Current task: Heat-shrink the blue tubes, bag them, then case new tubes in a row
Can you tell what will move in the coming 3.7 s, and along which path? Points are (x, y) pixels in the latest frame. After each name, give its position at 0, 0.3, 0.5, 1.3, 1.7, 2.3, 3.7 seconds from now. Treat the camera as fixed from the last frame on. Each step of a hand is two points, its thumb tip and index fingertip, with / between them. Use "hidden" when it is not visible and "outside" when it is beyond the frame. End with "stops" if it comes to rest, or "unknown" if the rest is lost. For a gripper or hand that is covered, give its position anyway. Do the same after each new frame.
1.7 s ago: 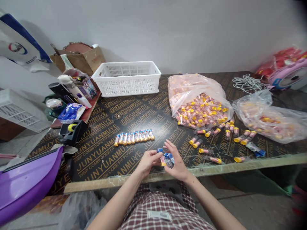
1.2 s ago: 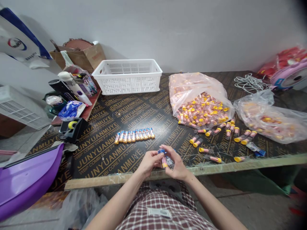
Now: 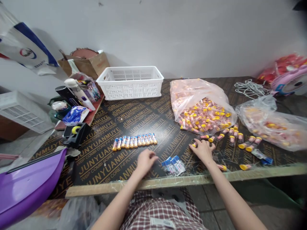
pink tube with yellow cap: (195, 145) (192, 145) (186, 149) (175, 155) (173, 157) (170, 159) (167, 168)
clear sleeve with blue header: hidden (167, 162) (166, 162) (161, 153) (158, 152) (159, 153) (166, 160)
left hand: (156, 156)/(155, 155) (165, 164)/(164, 164) (165, 164)/(164, 163) (160, 154)/(157, 152) (156, 149)/(155, 152) (155, 150)/(155, 153) (167, 159)/(167, 163)
right hand: (192, 144)/(195, 140) (192, 146)/(191, 141) (187, 150)/(185, 145) (178, 161)/(176, 156) (177, 164)/(175, 156) (174, 164)/(170, 157) (170, 173)/(166, 153)

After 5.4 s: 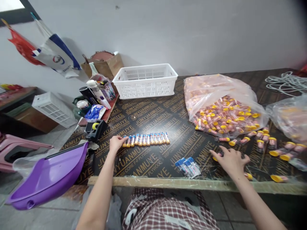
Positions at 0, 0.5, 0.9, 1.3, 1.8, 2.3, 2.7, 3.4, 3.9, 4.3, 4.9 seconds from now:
pink tube with yellow cap: (217, 157) (215, 153) (207, 154) (201, 159) (199, 159) (197, 159) (193, 156) (184, 158) (179, 163) (182, 169) (182, 170)
clear sleeve with blue header: hidden hidden (181, 165) (181, 167) (181, 167) (181, 168) (178, 159) (170, 152) (173, 154) (179, 161) (180, 163)
right hand: (212, 151)/(221, 148) (213, 153)/(214, 148) (205, 154)/(201, 146) (197, 158)/(198, 155) (197, 159)/(195, 157) (196, 160)/(194, 158) (196, 162)/(193, 155) (189, 168)/(185, 159) (186, 168)/(182, 156) (187, 175)/(180, 153) (188, 178)/(182, 154)

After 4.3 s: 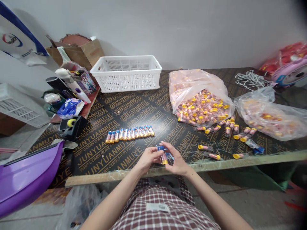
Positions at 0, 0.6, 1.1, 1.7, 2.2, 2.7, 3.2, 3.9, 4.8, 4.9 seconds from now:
pink tube with yellow cap: (163, 158) (164, 159) (163, 159) (109, 137) (114, 138) stops
clear sleeve with blue header: (161, 151) (162, 152) (161, 152) (110, 133) (115, 134) stops
left hand: (165, 152)/(165, 153) (165, 153)/(166, 153) (164, 153)/(165, 153) (110, 130)/(111, 129) (146, 132)/(146, 125) (136, 128)/(137, 123) (123, 131)/(123, 127) (124, 135)/(124, 129) (154, 148)/(152, 148) (153, 148)/(152, 147)
right hand: (167, 163)/(162, 143) (168, 165)/(163, 144) (167, 165)/(163, 144) (157, 134)/(150, 122) (149, 130)/(148, 123) (149, 130)/(147, 124) (147, 132)/(146, 125) (157, 133)/(154, 126) (202, 148)/(200, 146) (199, 146)/(198, 144)

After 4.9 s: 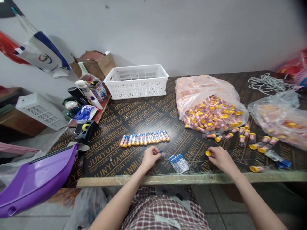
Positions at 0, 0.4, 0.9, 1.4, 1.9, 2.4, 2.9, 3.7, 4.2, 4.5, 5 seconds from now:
pink tube with yellow cap: (210, 153) (183, 152) (172, 155) (165, 161) (168, 168) (168, 167) (167, 161) (122, 142) stops
clear sleeve with blue header: (163, 155) (157, 151) (157, 151) (160, 153) (166, 160) (166, 160) (165, 155) (124, 138) stops
handful of pink tubes with yellow caps: hidden hidden hidden hidden hidden hidden hidden (194, 117) (199, 126) (211, 144) (205, 162)
left hand: (160, 155)/(158, 153) (157, 153)/(156, 152) (154, 148)/(154, 152) (162, 152)/(161, 151) (169, 162)/(171, 162) (169, 162)/(170, 161) (164, 154)/(167, 156) (170, 161)/(169, 162) (167, 162)/(168, 162) (166, 161)/(166, 160) (167, 160)/(168, 157)
right hand: (209, 155)/(207, 153) (183, 154)/(180, 150) (177, 163)/(173, 155) (172, 166)/(167, 155) (173, 173)/(165, 153) (173, 173)/(166, 151) (171, 163)/(165, 144) (181, 125)/(183, 116) (189, 132)/(187, 130) (194, 151)/(192, 146) (183, 131)/(181, 130)

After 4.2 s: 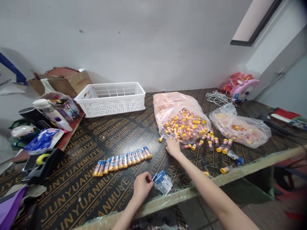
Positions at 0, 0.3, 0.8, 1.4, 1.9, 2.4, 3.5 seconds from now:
handful of pink tubes with yellow caps: (173, 141) (184, 158) (183, 176) stops
pink tube with yellow cap: (162, 139) (162, 139) (162, 144) (174, 158) (156, 174) (146, 180) (153, 190)
clear sleeve with blue header: (156, 180) (155, 180) (152, 179) (145, 171) (141, 171) (141, 172) (151, 180)
left hand: (150, 183)/(151, 183) (149, 182)/(148, 181) (149, 181)/(150, 177) (142, 171)/(140, 171) (135, 168)/(135, 173) (140, 171)/(139, 170) (153, 184)/(151, 188)
right hand: (168, 145)/(167, 143) (175, 164)/(172, 160) (163, 145)/(161, 144) (173, 155)/(171, 155) (162, 175)/(157, 172) (155, 185)/(149, 176) (157, 197)/(150, 172)

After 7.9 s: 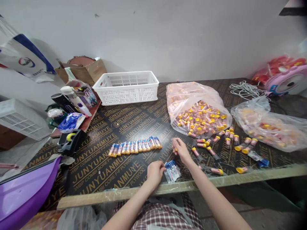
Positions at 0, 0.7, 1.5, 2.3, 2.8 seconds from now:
pink tube with yellow cap: (175, 148) (176, 158) (165, 162) (165, 171) (166, 171)
clear sleeve with blue header: (168, 169) (159, 158) (157, 157) (162, 163) (163, 164)
left hand: (165, 169)/(165, 169) (160, 159)/(154, 155) (154, 152)/(154, 155) (165, 162)/(166, 165) (165, 163)/(166, 164)
right hand: (173, 140)/(172, 141) (179, 163)/(178, 157) (171, 169)/(166, 162) (170, 177)/(162, 155) (169, 177)/(165, 154)

